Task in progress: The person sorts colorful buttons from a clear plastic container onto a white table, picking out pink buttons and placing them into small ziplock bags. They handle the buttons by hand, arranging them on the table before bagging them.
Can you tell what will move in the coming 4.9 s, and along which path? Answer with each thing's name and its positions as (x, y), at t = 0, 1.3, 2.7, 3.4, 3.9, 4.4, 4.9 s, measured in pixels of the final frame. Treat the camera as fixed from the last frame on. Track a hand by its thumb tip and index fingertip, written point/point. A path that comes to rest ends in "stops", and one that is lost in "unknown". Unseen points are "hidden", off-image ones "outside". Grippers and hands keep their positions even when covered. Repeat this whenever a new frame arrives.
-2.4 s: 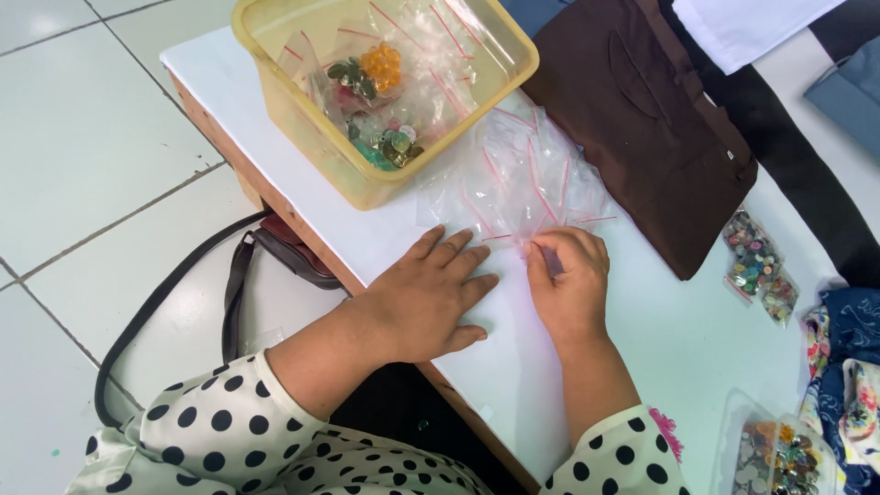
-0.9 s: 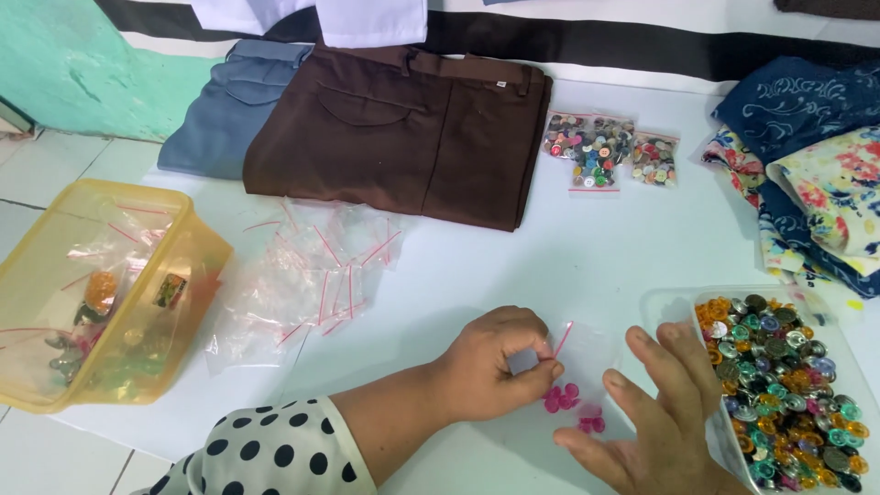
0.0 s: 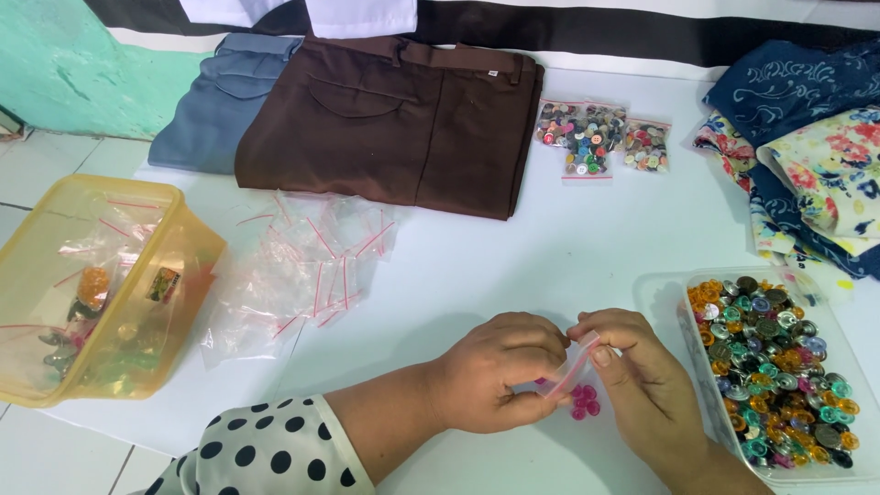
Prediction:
left hand: (572, 395)/(561, 384) (555, 350)/(544, 369) (575, 363)/(595, 334) (585, 378)/(590, 320) (570, 364)/(580, 328) (581, 386)/(586, 341) (585, 379)/(564, 351)
right hand: (603, 352)/(581, 349) (564, 379)/(572, 339) (577, 364)/(581, 352) (568, 367)/(584, 357) (582, 363)/(577, 349) (596, 357)/(593, 340) (584, 361)/(588, 326)

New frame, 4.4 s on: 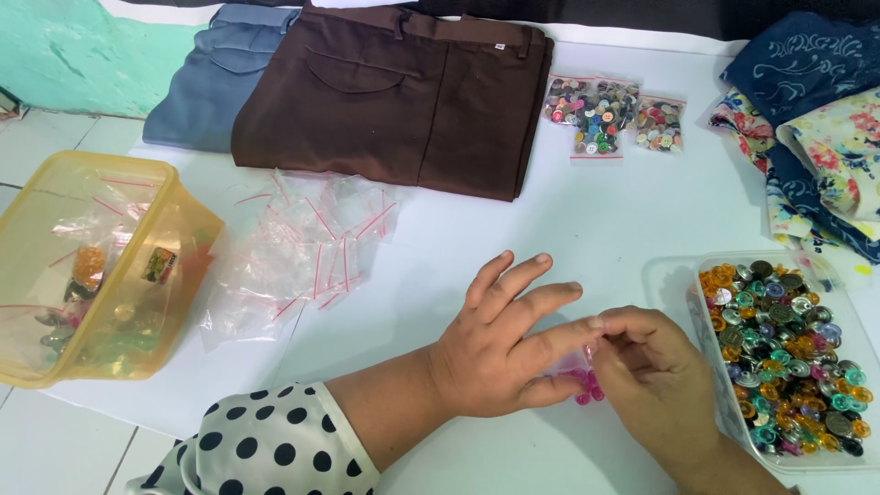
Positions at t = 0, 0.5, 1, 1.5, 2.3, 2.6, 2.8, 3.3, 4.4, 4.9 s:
small clear ziplock bag: (586, 356) (574, 340) (563, 328) (561, 325) (569, 329) (568, 332) (570, 337) (571, 351) (575, 370) (536, 309)
left hand: (586, 376)/(592, 330) (590, 369)/(569, 340) (581, 362)/(551, 344) (569, 352)/(546, 348) (547, 339)/(541, 347) (544, 337)/(539, 345) (556, 346)/(548, 355) (586, 385)/(587, 309) (578, 360)/(590, 333) (563, 344)/(548, 276)
right hand: (601, 346)/(599, 329) (589, 349)/(594, 314) (583, 359)/(587, 317) (578, 359)/(588, 322) (573, 358)/(586, 315) (586, 345)/(598, 327) (581, 353)/(594, 339) (577, 355)/(588, 338) (579, 363)/(586, 349) (573, 358)/(574, 324)

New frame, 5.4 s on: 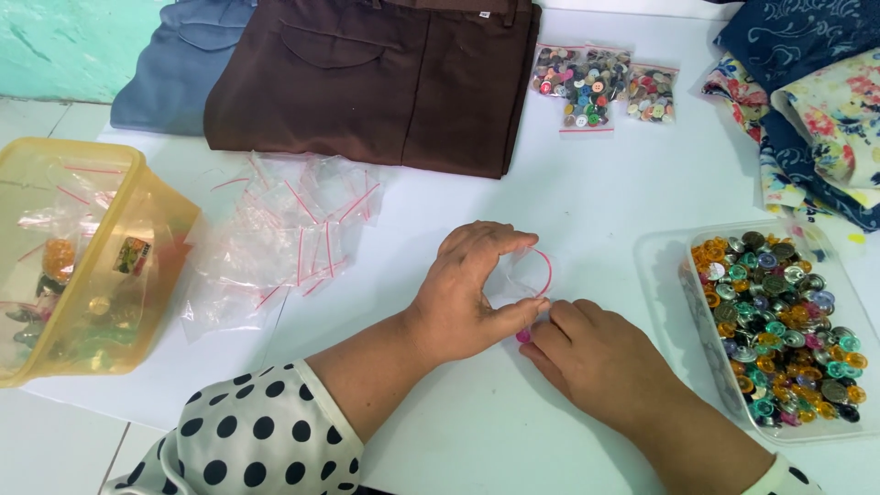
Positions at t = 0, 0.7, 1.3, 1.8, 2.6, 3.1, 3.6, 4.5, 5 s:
small clear ziplock bag: (520, 276) (527, 286) (536, 296) (555, 332) (570, 344) (560, 342) (557, 342) (499, 261) (501, 266)
bunch of pink buttons: (525, 336) (580, 326) (639, 317) (649, 305) (584, 290) (563, 288) (504, 320) (411, 264) (416, 267)
left hand: (543, 304)/(530, 247) (546, 311)/(542, 255) (555, 321)/(551, 266) (567, 362)/(574, 307) (584, 379)/(589, 313) (579, 373)/(591, 311) (575, 371)/(581, 315) (518, 289)/(509, 235) (518, 292)/(511, 240)
right hand: (527, 343)/(542, 335) (532, 347)/(544, 336) (672, 250)/(632, 275) (715, 258)/(683, 293) (673, 285)/(663, 305) (576, 306)/(594, 300) (572, 308)/(570, 298) (560, 319)/(548, 314) (550, 363)/(538, 355)

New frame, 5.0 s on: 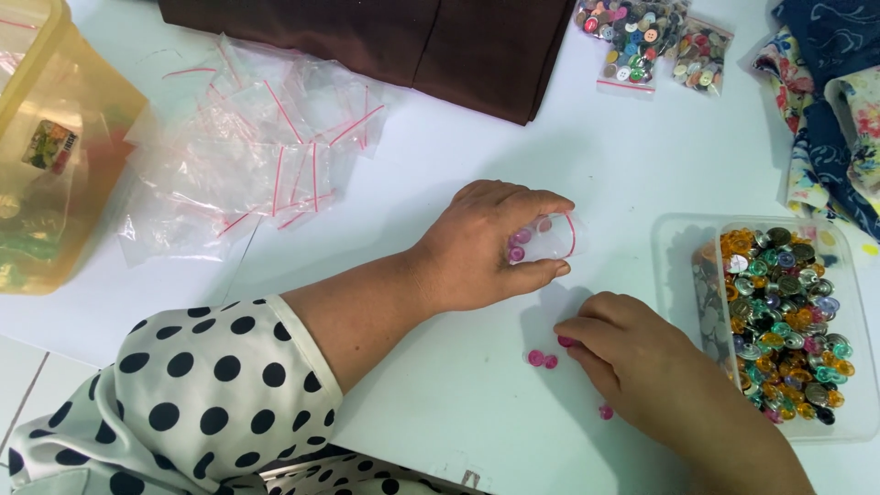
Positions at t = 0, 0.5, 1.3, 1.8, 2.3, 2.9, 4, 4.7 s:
small clear ziplock bag: (546, 238) (553, 267) (562, 301) (559, 289) (560, 282) (559, 283) (558, 285) (561, 293)
bunch of pink buttons: (521, 243) (527, 268) (534, 296) (533, 286) (535, 279) (534, 281) stops
left hand: (560, 270)/(564, 211) (566, 304)/(580, 241) (570, 339)/(594, 276) (569, 324)/(591, 266) (569, 320)/(588, 256) (568, 318)/(590, 257) (566, 316)/(590, 263) (568, 328)/(596, 274)
right hand: (573, 347)/(559, 336) (630, 309)/(625, 302) (606, 310)/(612, 292) (583, 370)/(587, 341) (597, 408)/(590, 376) (612, 425)/(610, 406) (560, 378)/(533, 360) (614, 351)/(609, 330)

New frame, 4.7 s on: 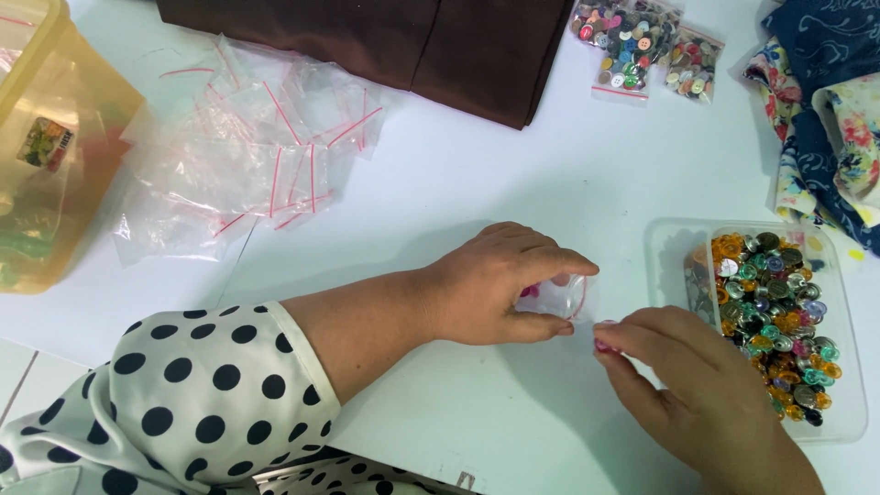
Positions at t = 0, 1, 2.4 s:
small clear ziplock bag: (554, 296) (557, 321) (558, 325)
bunch of pink buttons: (531, 290) (533, 311) (535, 315)
left hand: (562, 330)/(589, 276) (561, 349)/(593, 302) (567, 356)/(595, 310)

